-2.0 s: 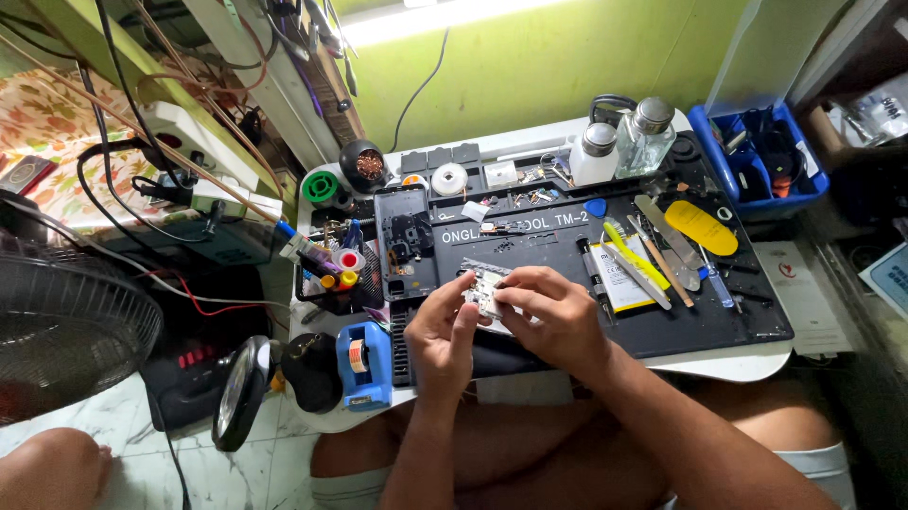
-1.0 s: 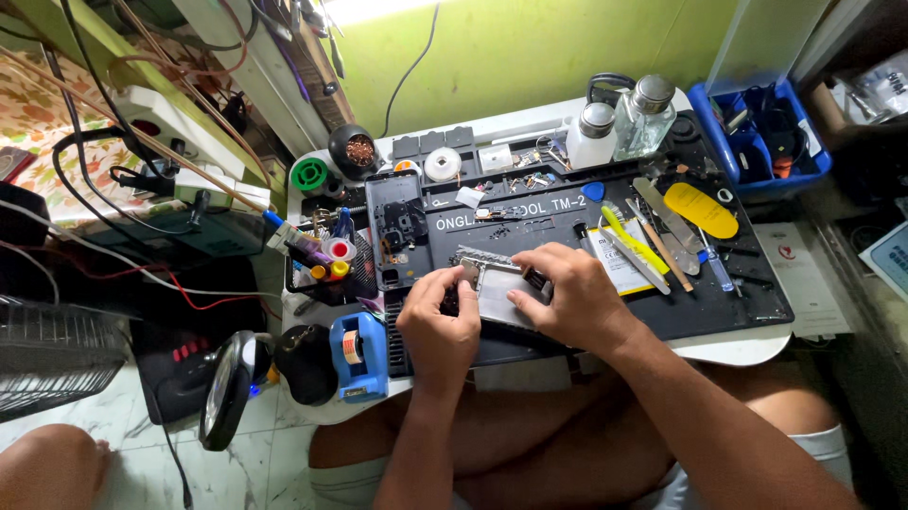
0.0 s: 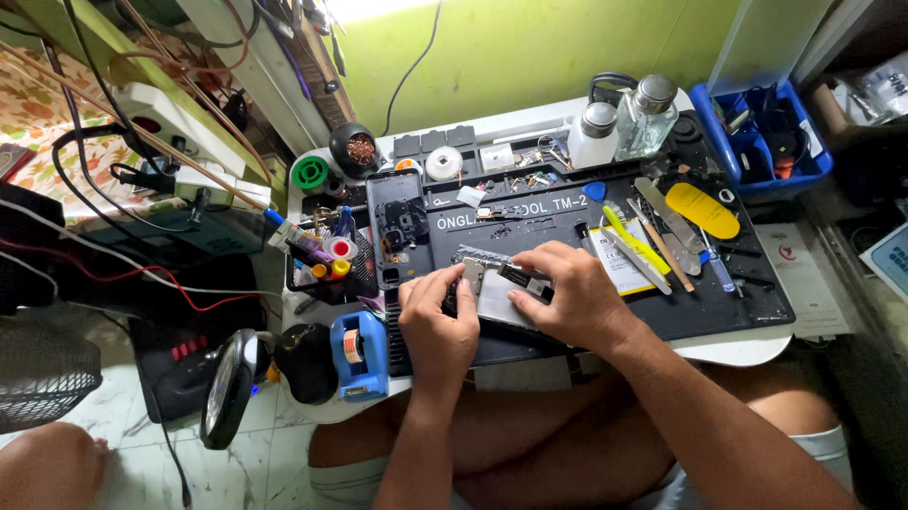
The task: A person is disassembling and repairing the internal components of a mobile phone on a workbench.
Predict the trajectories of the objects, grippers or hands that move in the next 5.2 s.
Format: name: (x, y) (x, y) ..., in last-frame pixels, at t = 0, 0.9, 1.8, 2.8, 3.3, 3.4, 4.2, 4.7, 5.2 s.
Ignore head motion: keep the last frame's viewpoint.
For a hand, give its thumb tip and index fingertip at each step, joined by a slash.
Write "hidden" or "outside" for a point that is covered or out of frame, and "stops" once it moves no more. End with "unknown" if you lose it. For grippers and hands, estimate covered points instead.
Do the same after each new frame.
opened smartphone chassis: (502, 295) (502, 293) (518, 299) (528, 322) (528, 323) (530, 323) (529, 323) stops
left hand: (464, 281)/(463, 265) (459, 280)/(460, 265) (496, 284)/(454, 227) (533, 320)/(501, 238) (543, 322)/(508, 231) (544, 322)/(509, 231) (545, 324)/(511, 231) (544, 325)/(507, 235) (537, 310)/(505, 230)
right hand: (508, 293)/(513, 264) (507, 331)/(524, 297) (539, 317)/(521, 304) (541, 289)/(538, 240) (549, 290)/(544, 253) (552, 288)/(544, 253) (552, 294)/(545, 254) (544, 293)/(538, 240) (571, 289)/(536, 235)

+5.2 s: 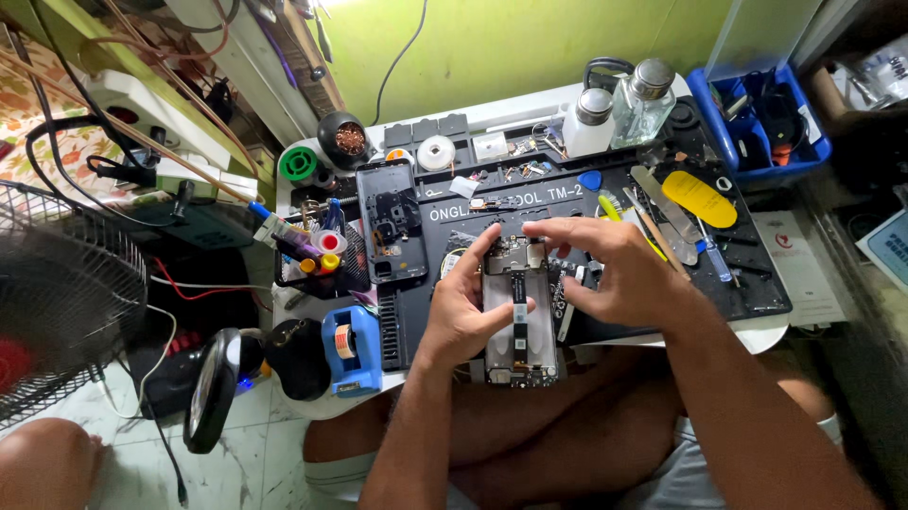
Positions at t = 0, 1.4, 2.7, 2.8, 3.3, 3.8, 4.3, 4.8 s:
opened smartphone chassis: (518, 310) (514, 327) stops
left hand: (530, 303)/(497, 221) (503, 273)/(491, 223) (510, 279)/(497, 242) (509, 276)/(498, 243) (505, 277)/(512, 264) (520, 280)/(512, 269) (522, 284)/(512, 275) (511, 284)/(480, 246)
right hand: (565, 281)/(529, 226) (525, 271)/(520, 232) (522, 271)/(518, 238) (522, 271)/(518, 238) (537, 282)/(521, 253) (531, 284)/(520, 256) stops

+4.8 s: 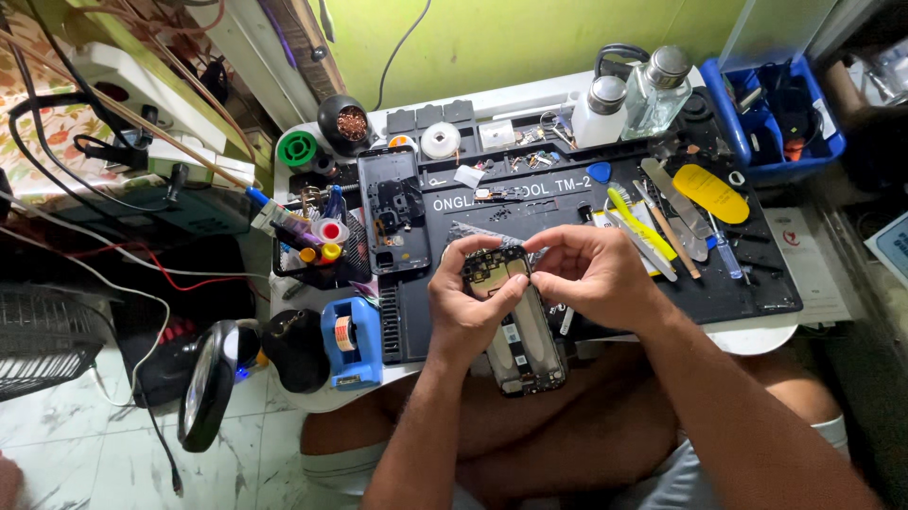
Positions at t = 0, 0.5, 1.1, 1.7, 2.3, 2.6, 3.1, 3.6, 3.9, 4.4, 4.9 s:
opened smartphone chassis: (519, 322) (516, 321) (515, 324) (516, 324) (520, 322) (512, 292) (509, 269) (517, 273) stops
white phone battery with yellow edges: (607, 220) (607, 220) (607, 220) (607, 220) (607, 220) (607, 220) (607, 220) (607, 220) (607, 220) (621, 239) (625, 238)
yellow-green brush: (643, 225) (643, 225) (643, 225) (643, 225) (643, 225) (643, 225) (643, 225) (634, 215) (636, 201) (647, 209) (647, 209)
silver tweezers: (647, 251) (647, 251) (647, 251) (647, 251) (647, 251) (647, 251) (647, 251) (619, 220) hidden hidden hidden
left hand: (519, 277)/(488, 238) (518, 282)/(493, 250) (511, 276)/(493, 246) (512, 275)/(494, 246) (501, 279)/(498, 244) (474, 257)/(470, 230) (478, 289)/(465, 225) (503, 269)/(447, 214) (511, 271)/(451, 214) stops
right hand: (534, 282)/(523, 253) (529, 284)/(519, 258) (531, 284)/(524, 262) (530, 285)/(523, 262) (530, 282)/(523, 262) (537, 268)/(535, 247) (518, 303)/(524, 273) (618, 227)/(621, 206) (642, 221)/(645, 210) (607, 260)/(641, 220) (602, 255)/(642, 214)

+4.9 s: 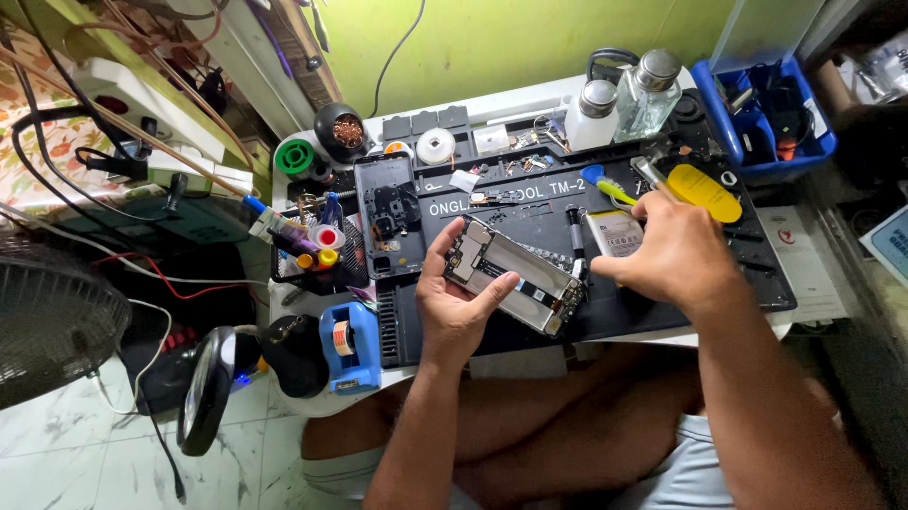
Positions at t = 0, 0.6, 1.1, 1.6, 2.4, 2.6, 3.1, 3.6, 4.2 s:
opened smartphone chassis: (514, 278) (513, 278) (515, 280) (518, 290) (516, 284) (515, 283) (514, 283) (516, 284) (495, 268)
white phone battery with yellow edges: (617, 239) (641, 219) (605, 236) (513, 262) (524, 291) (523, 292) (522, 291) (525, 293) (505, 276)
left hand: (509, 276)/(452, 218) (484, 287)/(462, 222) (512, 280)/(465, 220) (538, 301)/(474, 220) (520, 281)/(472, 223) (521, 280)/(472, 224) (514, 278)/(475, 224) (487, 264)/(474, 223) (466, 263)/(409, 220)
right hand: (596, 257)/(635, 215) (650, 221)/(637, 210) (634, 207)/(581, 204) (546, 255)/(534, 236) (537, 282)/(517, 242) (538, 280)/(521, 248) (537, 281)/(525, 257) (543, 270)/(532, 247) (526, 265)/(514, 237)

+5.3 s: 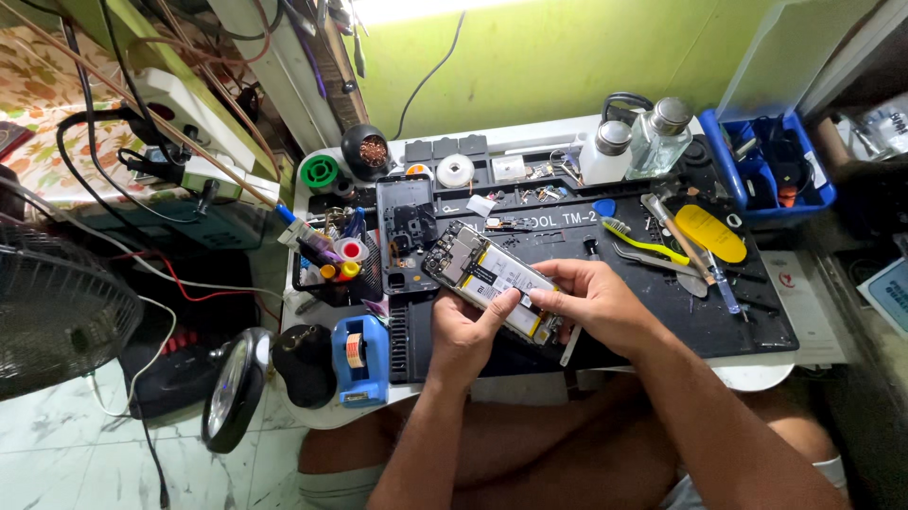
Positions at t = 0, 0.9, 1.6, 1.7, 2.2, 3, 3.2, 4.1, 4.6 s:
right hand: (529, 298)/(519, 279) (530, 297)/(521, 277) (538, 277)/(523, 278) (537, 278)/(522, 277) (541, 272)/(524, 271) (548, 300)/(536, 276) (553, 303)/(536, 278) (554, 308)/(535, 276) (553, 310)/(531, 277)

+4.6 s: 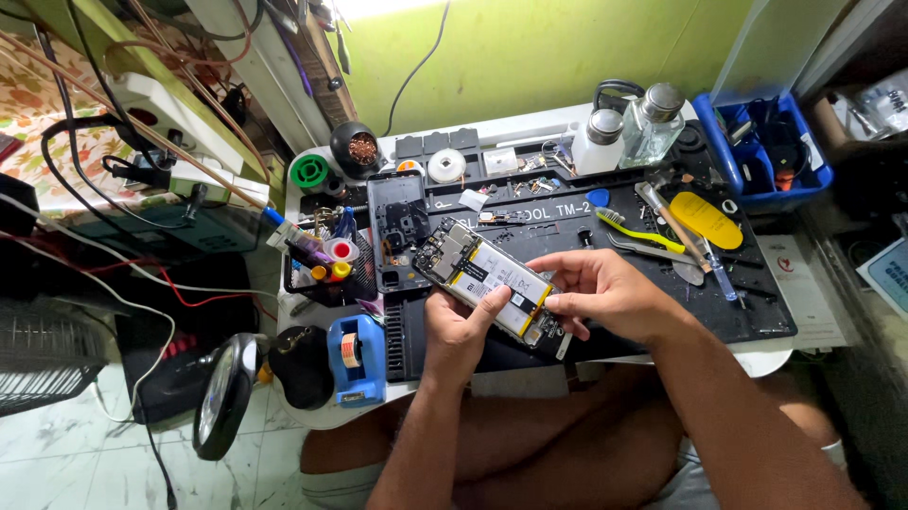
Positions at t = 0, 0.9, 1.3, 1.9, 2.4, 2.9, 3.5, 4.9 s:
opened smartphone chassis: (490, 286) (491, 287) (492, 287) (497, 290) (495, 289) (496, 293) (484, 302) (518, 318)
white phone battery with yellow edges: (499, 289) (501, 291) (500, 293) (506, 297) (504, 297) (505, 300) (494, 309) (524, 333)
left hand: (514, 287)/(497, 289) (515, 286)/(498, 289) (510, 288)/(496, 291) (510, 301)/(503, 292) (508, 289)/(503, 287) (505, 283)/(480, 273) (471, 281)/(455, 267) (525, 313)/(510, 278)
right hand: (547, 304)/(525, 271) (543, 307)/(522, 267) (533, 299)/(522, 277) (526, 287)/(514, 287) (518, 307)/(510, 290) (517, 307)/(509, 294) (521, 330)/(537, 267) (525, 283)/(526, 248)

